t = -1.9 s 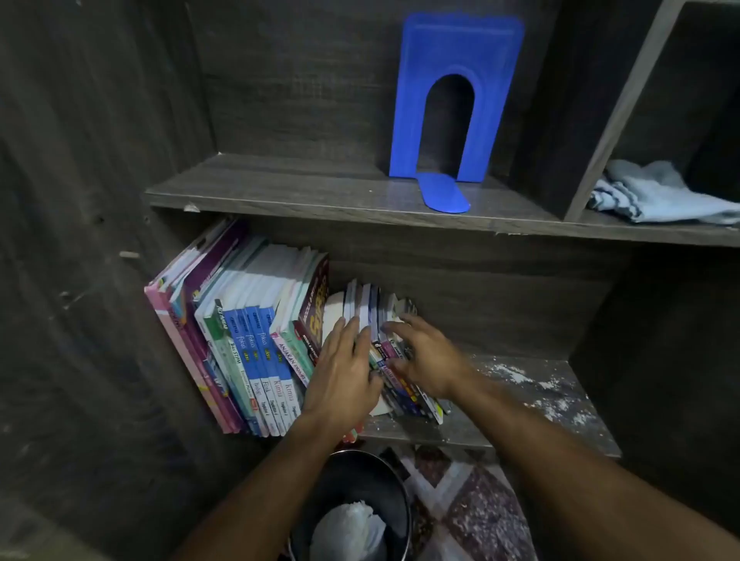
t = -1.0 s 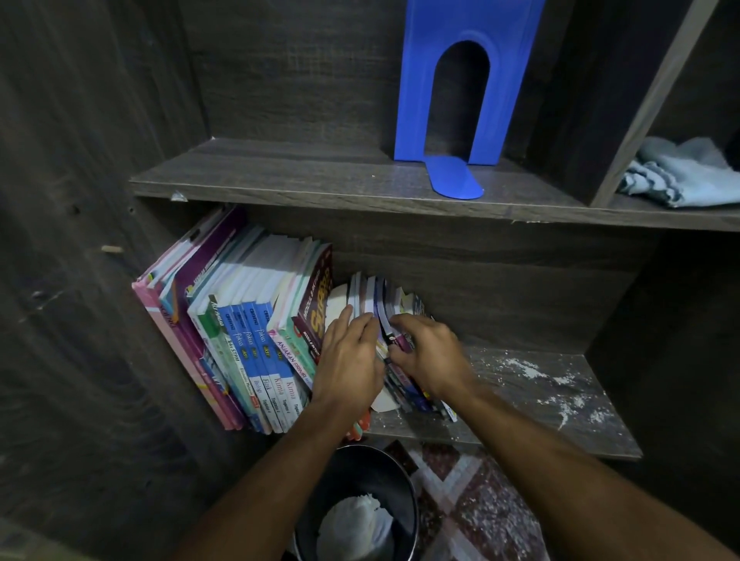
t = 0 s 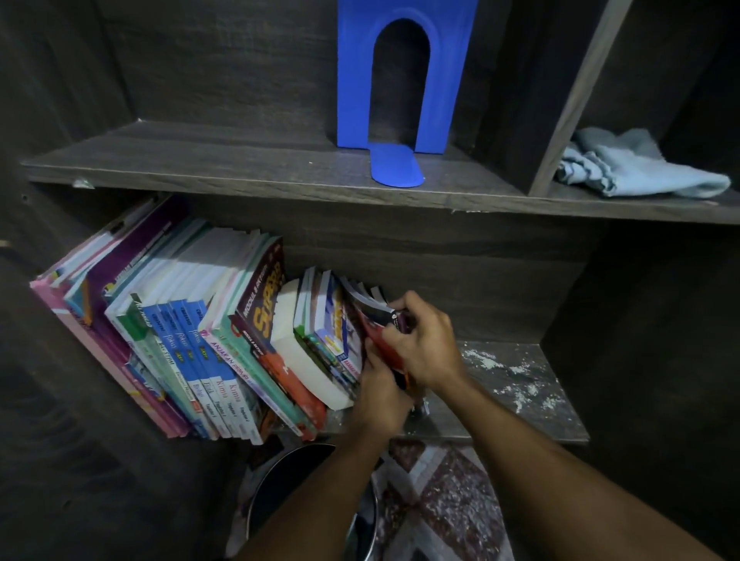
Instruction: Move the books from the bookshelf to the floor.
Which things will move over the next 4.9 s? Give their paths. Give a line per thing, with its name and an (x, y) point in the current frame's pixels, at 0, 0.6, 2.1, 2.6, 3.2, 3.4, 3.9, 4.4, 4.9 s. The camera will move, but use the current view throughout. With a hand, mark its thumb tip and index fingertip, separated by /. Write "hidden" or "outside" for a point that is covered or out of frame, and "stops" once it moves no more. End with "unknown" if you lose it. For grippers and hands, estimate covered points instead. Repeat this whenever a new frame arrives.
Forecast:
book stack with grey Ekonomi Asas cover: (387, 335) (412, 329) (446, 331) (447, 350) (478, 381) (477, 380) (475, 383) (488, 388) (504, 480)
left hand: (425, 380)/(382, 339) (424, 362)/(392, 324) (448, 352)/(422, 294) (451, 358)/(439, 309) (444, 363)/(462, 313) (444, 368)/(437, 322) (458, 384)/(438, 345) (466, 373)/(450, 350) (481, 414)/(461, 403)
right hand: (387, 328)/(391, 316) (402, 341)/(414, 311) (471, 314)/(447, 265) (468, 330)/(449, 305) (497, 373)/(503, 338) (496, 376)/(507, 335) (495, 377)/(503, 352) (510, 375)/(517, 359) (537, 430)/(533, 422)

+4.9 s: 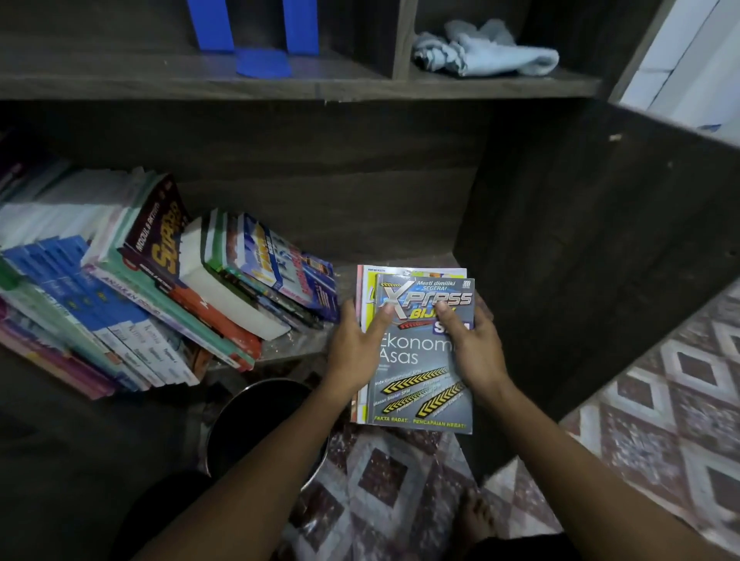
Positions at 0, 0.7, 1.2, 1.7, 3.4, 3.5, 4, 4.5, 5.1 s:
book stack with grey Ekonomi Asas cover: (416, 349) (414, 428) (405, 433) (396, 443) (378, 431) stops
left hand: (391, 301)/(377, 301) (398, 403)/(384, 397) (389, 417)/(375, 417) (382, 434)/(371, 427) (374, 419)/(375, 419) (370, 418)/(373, 423) (333, 338)/(328, 314) (284, 298)/(281, 270) (221, 305)/(224, 269)
right hand: (438, 304)/(437, 301) (425, 402)/(425, 409) (412, 411)/(413, 424) (404, 429)/(410, 443) (414, 421)/(413, 412) (420, 421)/(414, 411) (382, 326)/(375, 306) (311, 306)/(305, 277) (234, 266)/(225, 246)

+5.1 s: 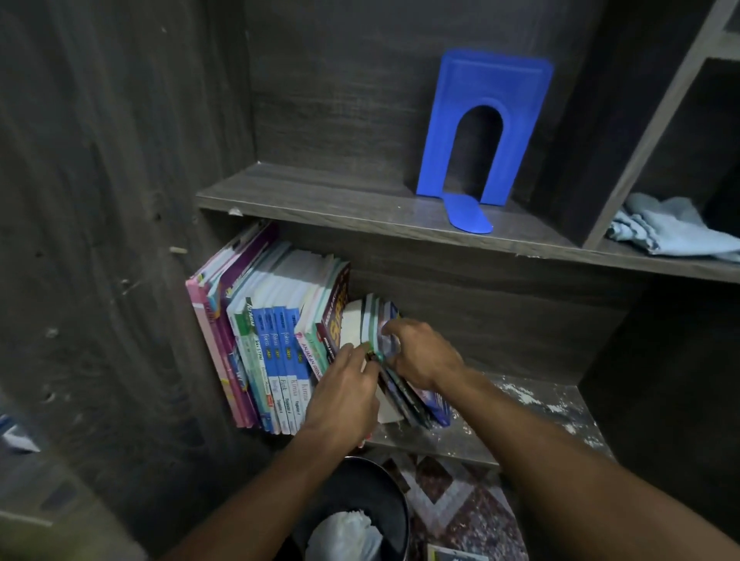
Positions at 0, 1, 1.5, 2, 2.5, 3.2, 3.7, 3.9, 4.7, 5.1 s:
book stack with blue Pantas Bahasa Melayu cover: (399, 364) (398, 366) (399, 351) (421, 353) (448, 343) (468, 346) (451, 374) (456, 380) (474, 381) (478, 377)
left hand: (369, 387)/(377, 355) (365, 387)/(376, 346) (369, 394)/(377, 358) (428, 425)/(423, 388) (477, 403)/(457, 361) (487, 369)/(461, 326) (444, 368)/(434, 339) (446, 369)/(438, 343) (462, 372)/(442, 342) (465, 370)/(448, 340)
right hand: (386, 355)/(381, 335) (371, 358)/(372, 322) (379, 357)/(386, 334) (423, 340)/(436, 325) (460, 350)/(487, 324) (509, 321)/(495, 327) (481, 363)/(481, 324) (475, 360)/(471, 340) (504, 377)/(509, 354) (508, 380)/(514, 361)

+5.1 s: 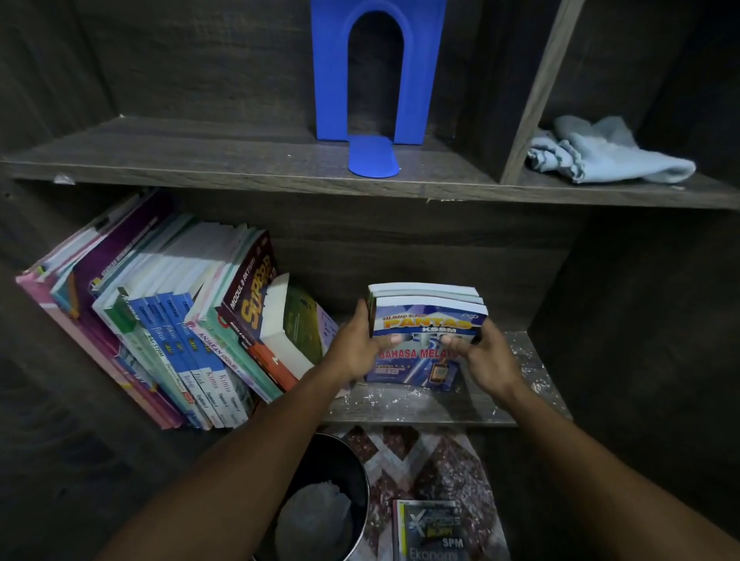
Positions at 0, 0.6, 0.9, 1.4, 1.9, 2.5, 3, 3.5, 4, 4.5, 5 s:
book stack with blue Pantas Bahasa Melayu cover: (423, 338) (439, 322) (438, 318) (470, 366) (474, 542) (451, 557) (440, 550) (439, 550) (442, 550) (441, 546) (429, 523)
left hand: (402, 334)/(384, 304) (410, 317)/(393, 278) (404, 314)/(390, 270) (433, 350)/(411, 317) (441, 504)/(430, 485) (433, 532)/(424, 525) (418, 535)/(410, 530) (410, 539)/(402, 528) (410, 548)/(405, 531) (428, 546)/(408, 528) (428, 540)/(423, 521)
right hand: (447, 339)/(453, 318) (465, 323)/(474, 298) (466, 322)/(476, 295) (509, 359)/(516, 326) (504, 502)/(499, 491) (469, 527)/(469, 530) (449, 523)/(454, 527) (447, 527)/(450, 521) (454, 526)/(458, 525) (449, 531)/(458, 521) (446, 536)/(449, 523)

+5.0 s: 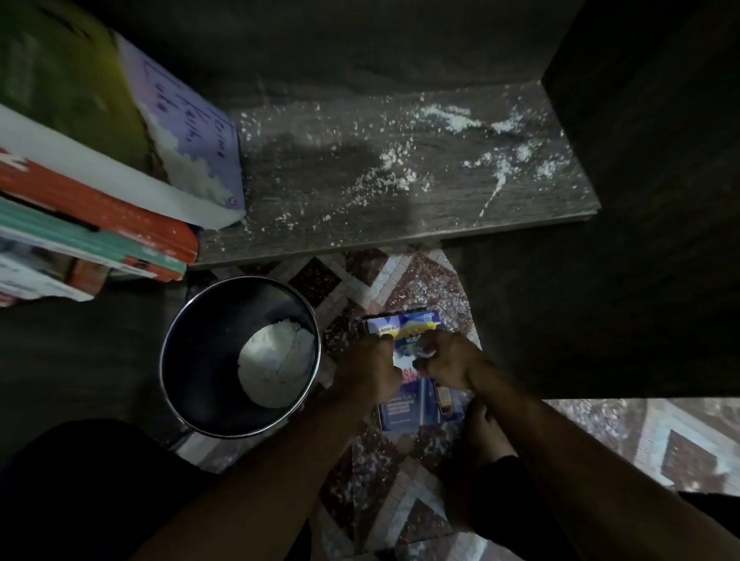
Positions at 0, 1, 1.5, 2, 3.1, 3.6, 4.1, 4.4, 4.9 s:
book stack with red Superb workbook and thick novel: (116, 156) (116, 156) (116, 156) (174, 125) (226, 115) (220, 133) (236, 125) (238, 133) (244, 134)
left hand: (396, 365)/(390, 347) outside outside outside (80, 110)/outside (110, 97)/outside (143, 133)/outside (140, 141)/outside (137, 151)/outside
right hand: (416, 360)/(420, 344) (48, 170)/(27, 69) outside outside (147, 148)/(114, 59) (194, 161)/(153, 71) (195, 149)/(135, 43) (180, 81)/(124, 17) (150, 61)/outside

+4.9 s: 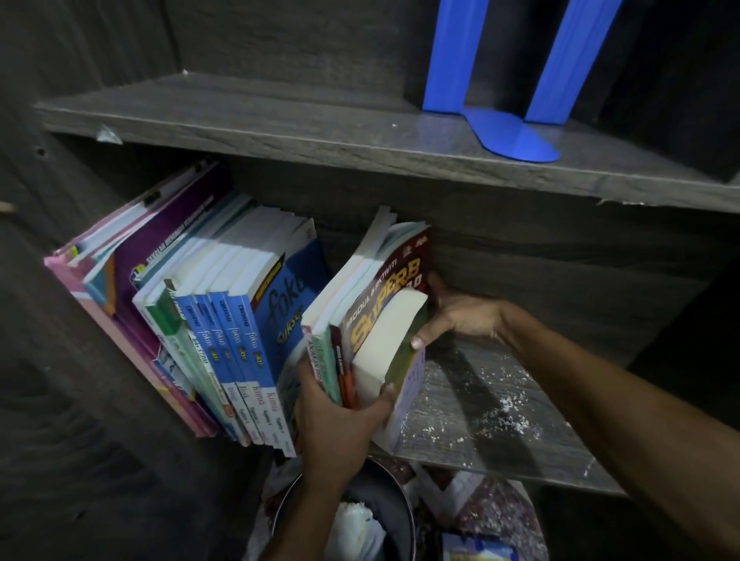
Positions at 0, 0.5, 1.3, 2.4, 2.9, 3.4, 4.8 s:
book stack with red Superb workbook and thick novel: (372, 330) (384, 338) (399, 324) (481, 354) (526, 350) (572, 551) outside
left hand: (397, 393)/(324, 342) (400, 401)/(322, 331) (385, 378)/(337, 311) (444, 386)/(414, 320) (479, 399)/(436, 298) outside/(483, 496) outside/(473, 553)
right hand: (415, 349)/(411, 283) (425, 362)/(419, 287) (427, 351)/(423, 304) (492, 395)/(532, 340) (540, 410)/(596, 340) outside/(663, 535) outside

